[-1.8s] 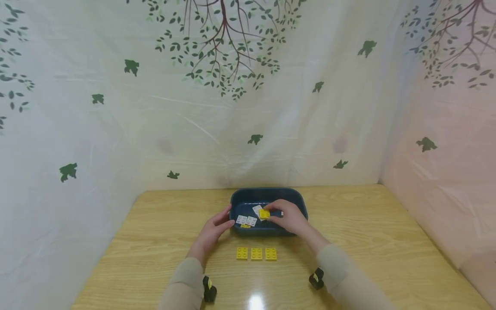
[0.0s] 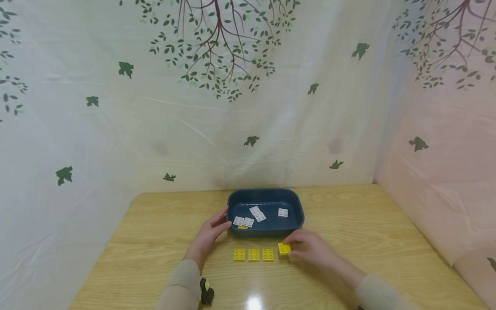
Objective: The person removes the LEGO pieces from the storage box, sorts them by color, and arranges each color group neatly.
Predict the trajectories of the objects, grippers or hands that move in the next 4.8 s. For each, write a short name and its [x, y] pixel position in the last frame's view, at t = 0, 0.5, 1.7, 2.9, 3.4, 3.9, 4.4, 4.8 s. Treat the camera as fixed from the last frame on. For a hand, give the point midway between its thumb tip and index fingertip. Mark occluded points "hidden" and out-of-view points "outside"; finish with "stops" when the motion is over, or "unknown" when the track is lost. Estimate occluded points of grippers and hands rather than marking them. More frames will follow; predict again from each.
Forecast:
yellow LEGO brick: [284, 249] [283, 253] [283, 256] [281, 261] stops
right hand: [286, 248] [286, 252] [285, 253] [250, 222] [241, 225] stops

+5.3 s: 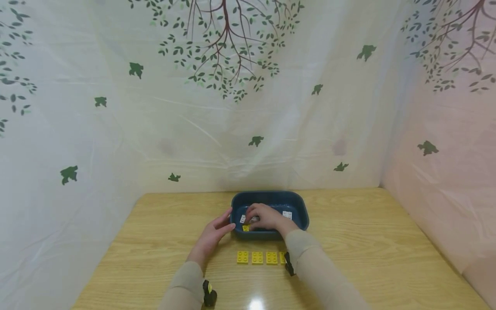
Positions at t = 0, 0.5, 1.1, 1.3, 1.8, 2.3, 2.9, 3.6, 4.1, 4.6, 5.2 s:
yellow LEGO brick: [246, 228] [248, 227] [251, 216] [253, 214] [268, 215] [283, 221] [302, 225] [305, 241] [298, 246] [296, 251] [297, 253]
right hand: [248, 226] [250, 226] [253, 217] [256, 215] [271, 216] [286, 222] [305, 226] [308, 241] [301, 245] [299, 251] [299, 253]

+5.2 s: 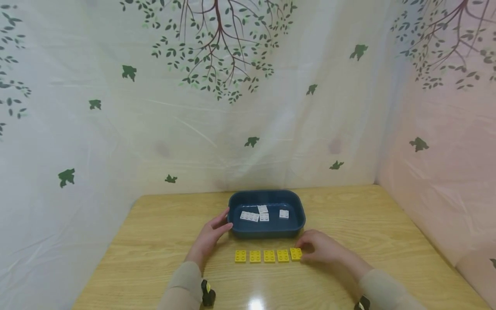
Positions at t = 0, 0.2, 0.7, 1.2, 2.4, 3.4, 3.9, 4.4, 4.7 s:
right hand: [299, 254] [299, 254] [294, 233] [277, 214] [265, 215] [262, 216] [263, 211] [263, 217] [261, 225]

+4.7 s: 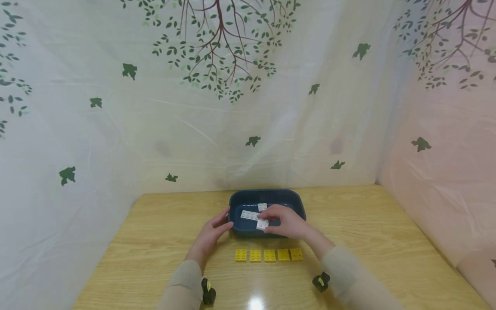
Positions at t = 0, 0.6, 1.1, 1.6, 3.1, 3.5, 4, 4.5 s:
white LEGO brick: [263, 224] [252, 239] [246, 253] [240, 265] [238, 278] stops
right hand: [262, 225] [250, 240] [244, 253] [239, 265] [237, 280] [237, 281] [236, 281] [241, 259]

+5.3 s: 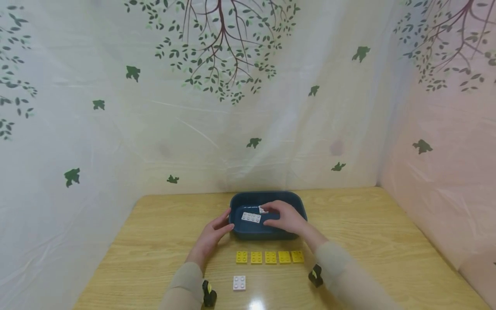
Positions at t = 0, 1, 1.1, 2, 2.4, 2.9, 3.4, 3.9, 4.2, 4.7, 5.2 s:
white LEGO brick: [263, 209] [263, 209] [263, 209] [257, 211] [254, 214] [253, 217] [254, 219] [254, 218] [254, 216] [251, 217] [255, 224]
right hand: [264, 215] [265, 215] [265, 216] [257, 215] [254, 218] [254, 220] [255, 221] [255, 219] [255, 216] [252, 218] [256, 225]

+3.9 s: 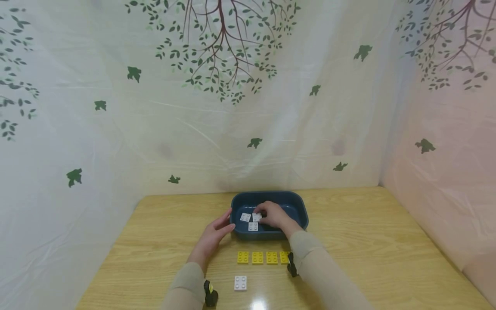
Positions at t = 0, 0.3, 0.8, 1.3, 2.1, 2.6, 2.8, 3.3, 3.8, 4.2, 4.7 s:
white LEGO brick: [257, 217] [257, 215] [255, 216] [261, 222] [263, 239] [262, 252] [261, 258] [258, 271] [258, 280] stops
right hand: [257, 218] [257, 215] [256, 216] [261, 223] [263, 240] [262, 252] [261, 258] [257, 272] [256, 280] stops

